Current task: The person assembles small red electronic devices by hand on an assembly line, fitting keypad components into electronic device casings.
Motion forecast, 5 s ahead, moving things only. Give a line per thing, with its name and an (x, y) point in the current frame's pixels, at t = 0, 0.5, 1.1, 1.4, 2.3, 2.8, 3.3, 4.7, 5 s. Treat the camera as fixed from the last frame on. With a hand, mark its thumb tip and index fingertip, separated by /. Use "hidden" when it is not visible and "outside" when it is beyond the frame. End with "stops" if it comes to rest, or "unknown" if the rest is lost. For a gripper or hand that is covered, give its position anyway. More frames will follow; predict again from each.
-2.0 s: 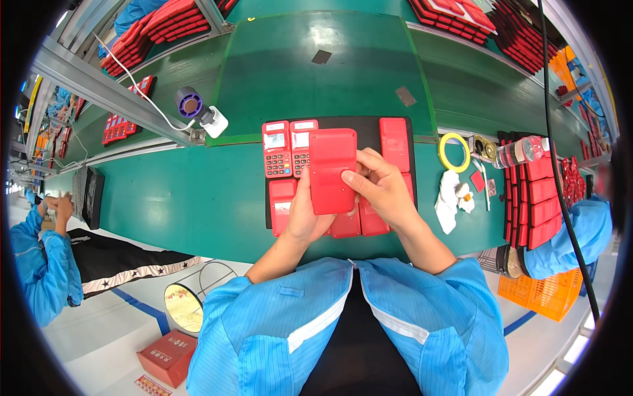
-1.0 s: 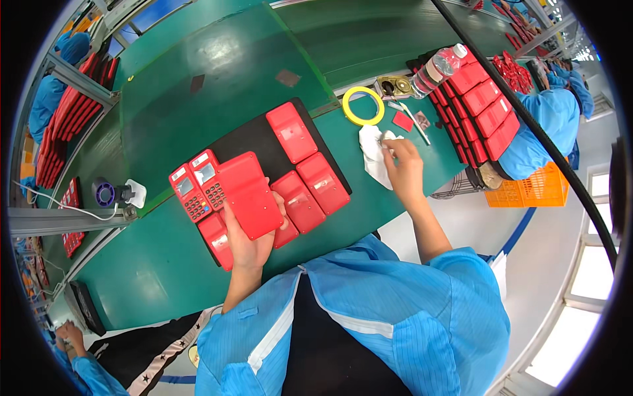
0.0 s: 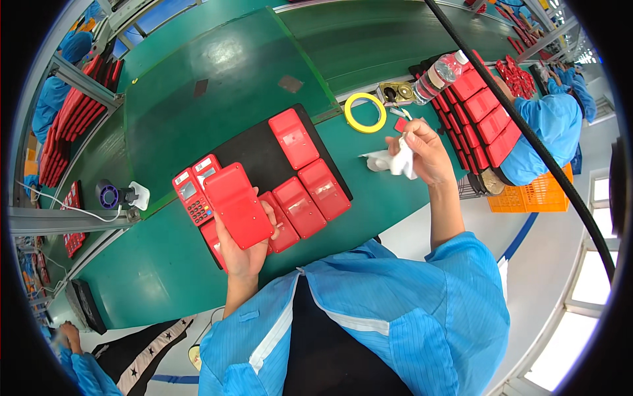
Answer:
red payment terminal: (238, 206) (240, 203) (238, 207) (238, 207) (236, 203) (234, 207) (237, 207) (250, 195) (248, 195)
white wiping cloth: (396, 160) (405, 147) (462, 56) (459, 56) (458, 114) (507, 75) (459, 57) (278, 240) (302, 167)
clear plastic bottle: (438, 76) (438, 76) (436, 76) (433, 78) (494, 91) (456, 82) (433, 78) (426, 83) (426, 83)
left hand: (220, 208)/(257, 189) (221, 206)/(260, 188) (219, 209)/(256, 190) (219, 209)/(258, 189) (217, 205)/(255, 187) (216, 208)/(253, 190) (216, 209)/(255, 189) (223, 195)/(258, 174) (225, 194)/(265, 178)
right hand: (413, 134)/(412, 139) (413, 135)/(407, 112) (469, 61)/(469, 51) (454, 57)/(469, 47) (477, 100)/(472, 90) (497, 70)/(517, 73) (463, 61)/(471, 52) (297, 248)/(276, 249) (307, 171)/(288, 158)

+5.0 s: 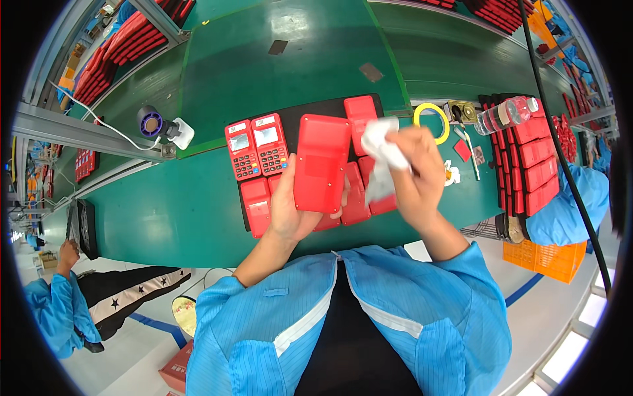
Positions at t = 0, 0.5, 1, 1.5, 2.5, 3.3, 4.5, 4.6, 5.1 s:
red payment terminal: (321, 163) (329, 156) (298, 149) (301, 151) (314, 140) (302, 133) stops
red payment terminal: (361, 119) (361, 119) (361, 119) (361, 119) (361, 119) (368, 120) (337, 169) (344, 148) (337, 124)
white wiping cloth: (383, 153) (318, 188) (344, 231) (442, 168) stops
left hand: (291, 155)/(340, 152) (295, 155)/(332, 146) (267, 141)/(319, 140) (275, 146)/(316, 139) (323, 185)/(299, 149) (317, 185)/(314, 162) (320, 178)/(304, 143) (311, 183)/(299, 150) (249, 225)/(237, 208)
right hand: (388, 159)/(380, 140) (339, 204)/(316, 189) (364, 226)/(351, 214) (452, 167)/(453, 154) (335, 159)/(327, 137) (368, 138)/(397, 101) (360, 163)/(343, 159) (364, 145)/(351, 141) (357, 123)/(358, 111)

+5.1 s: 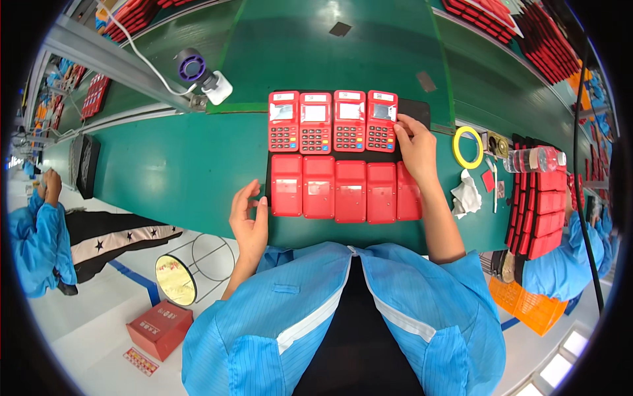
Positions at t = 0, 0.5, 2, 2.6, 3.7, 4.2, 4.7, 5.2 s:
red payment terminal: (318, 187) (318, 187) (318, 187) (310, 196) (304, 182) (297, 173) (312, 189) (312, 187)
left hand: (268, 200)/(260, 179) (302, 216)/(270, 178) (279, 207)/(292, 190) (277, 207)/(276, 199) (278, 161)/(331, 159) (274, 159)/(323, 150) (311, 185)/(319, 169) (316, 219)/(296, 178)
right hand: (401, 125)/(404, 114) (312, 171)/(302, 154) (332, 149)/(319, 144) (326, 225)/(323, 167) (327, 225)/(342, 141) (329, 217)/(339, 148) (320, 226)/(330, 177) (329, 219)/(336, 181)

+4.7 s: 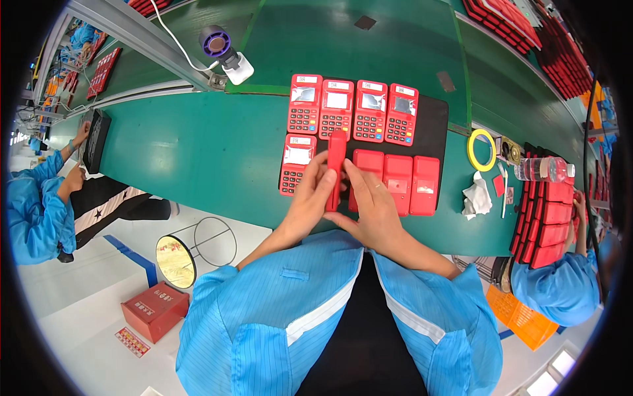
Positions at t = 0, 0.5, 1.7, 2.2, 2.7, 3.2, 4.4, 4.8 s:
red payment terminal: (368, 166) (368, 166) (346, 165) (360, 161) (357, 156) (367, 183) hidden (394, 165)
red payment terminal: (398, 183) (398, 183) (398, 183) (398, 183) (398, 183) (398, 183) (380, 168) (392, 164)
left hand: (331, 170)/(338, 155) (330, 206)/(314, 162) (320, 146)/(370, 148) (344, 153)/(364, 145) (338, 154)/(368, 150) (362, 219)/(350, 164) (345, 151)/(393, 163) (372, 165)/(381, 152)
right hand: (336, 213)/(352, 161) (343, 207)/(354, 169) (362, 216)/(387, 169) (359, 205)/(374, 173) (359, 208)/(380, 170) (379, 210)/(387, 181) (368, 227)/(412, 153) (375, 209)/(393, 174)

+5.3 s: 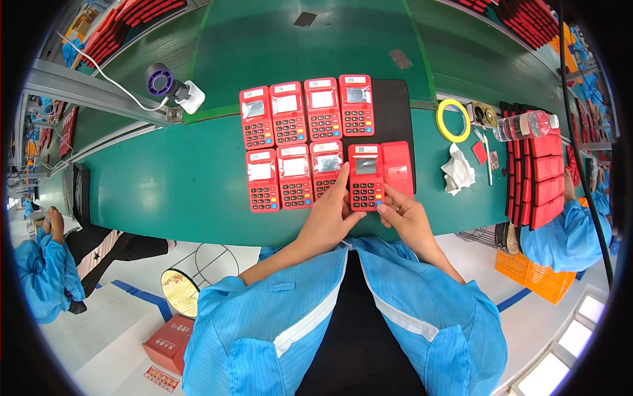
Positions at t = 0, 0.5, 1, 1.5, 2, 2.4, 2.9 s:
red payment terminal: (398, 169) (393, 172) (384, 180) (347, 168) (398, 168) (392, 168) (389, 165)
left hand: (364, 215)/(348, 162) (364, 207)/(364, 169) (356, 175)/(376, 168) (323, 159)/(365, 154) (380, 209)/(367, 150) (318, 195)/(317, 169) (257, 184)/(249, 168)
right hand: (382, 206)/(381, 181) (397, 194)/(405, 138) (378, 218)/(394, 134) (361, 222)/(378, 166) (405, 199)/(408, 164) (403, 193)/(410, 169) (414, 152)/(416, 139)

